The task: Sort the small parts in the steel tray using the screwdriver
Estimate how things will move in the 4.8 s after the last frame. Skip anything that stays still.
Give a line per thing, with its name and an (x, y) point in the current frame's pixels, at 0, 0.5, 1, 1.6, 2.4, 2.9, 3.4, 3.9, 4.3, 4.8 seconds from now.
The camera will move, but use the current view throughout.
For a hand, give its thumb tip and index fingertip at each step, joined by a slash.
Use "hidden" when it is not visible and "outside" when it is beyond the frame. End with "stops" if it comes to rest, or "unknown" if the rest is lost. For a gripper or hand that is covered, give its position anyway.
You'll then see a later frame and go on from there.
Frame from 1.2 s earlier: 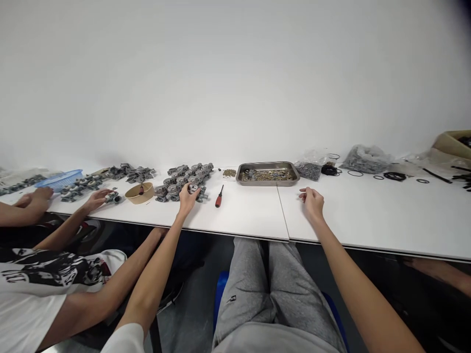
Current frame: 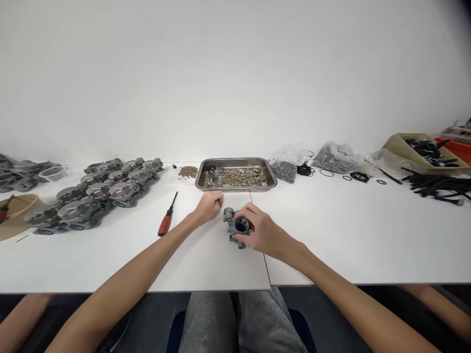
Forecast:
red-handled screwdriver: (167, 218) (167, 218) (167, 218) (167, 218) (167, 218) (167, 218) (167, 218) (167, 218) (163, 194) (190, 131)
left hand: (214, 204)/(217, 208) (210, 209)/(215, 213) (212, 213)/(218, 217) (206, 203)/(212, 208) (207, 202)/(215, 204) (216, 186)/(214, 183) (190, 168)/(189, 169) (181, 185)/(175, 191) (170, 193)/(165, 195) (194, 136)/(189, 132)
right hand: (236, 237)/(235, 224) (242, 167)/(242, 169) (243, 171)/(240, 171) (233, 185)/(232, 184) (233, 183)/(233, 184) (215, 184)/(215, 187) (234, 167)/(232, 170) (262, 181)/(261, 185) stops

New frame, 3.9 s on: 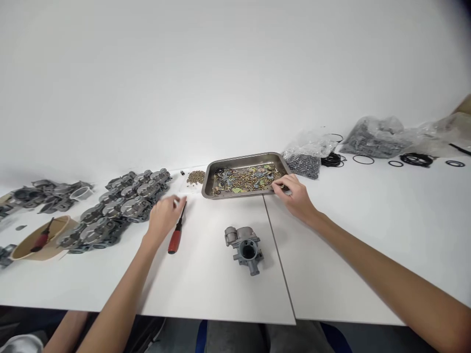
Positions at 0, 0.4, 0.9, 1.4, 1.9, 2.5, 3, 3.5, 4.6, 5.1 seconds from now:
red-handled screwdriver: (177, 231) (168, 210) (183, 140) (191, 156) (200, 163) (196, 157) (203, 162) (204, 164) (204, 163) (185, 152)
left hand: (186, 197)/(182, 203) (174, 209)/(171, 210) (188, 145)/(182, 140) (198, 148)/(191, 151) (207, 158)/(200, 157) (204, 154)/(197, 150) (211, 160)/(203, 155) (212, 161)/(203, 156) (210, 160)/(202, 158) (191, 147)/(184, 149)

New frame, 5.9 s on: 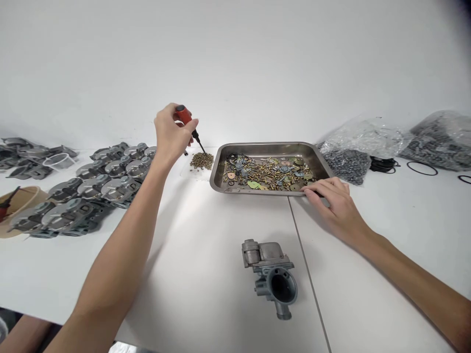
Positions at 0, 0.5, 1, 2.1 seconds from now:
red-handled screwdriver: (191, 126) (215, 142) (200, 126) (179, 121)
left hand: (202, 120)/(191, 120) (222, 135)/(215, 135) (209, 117)/(198, 120) (182, 116)/(178, 113)

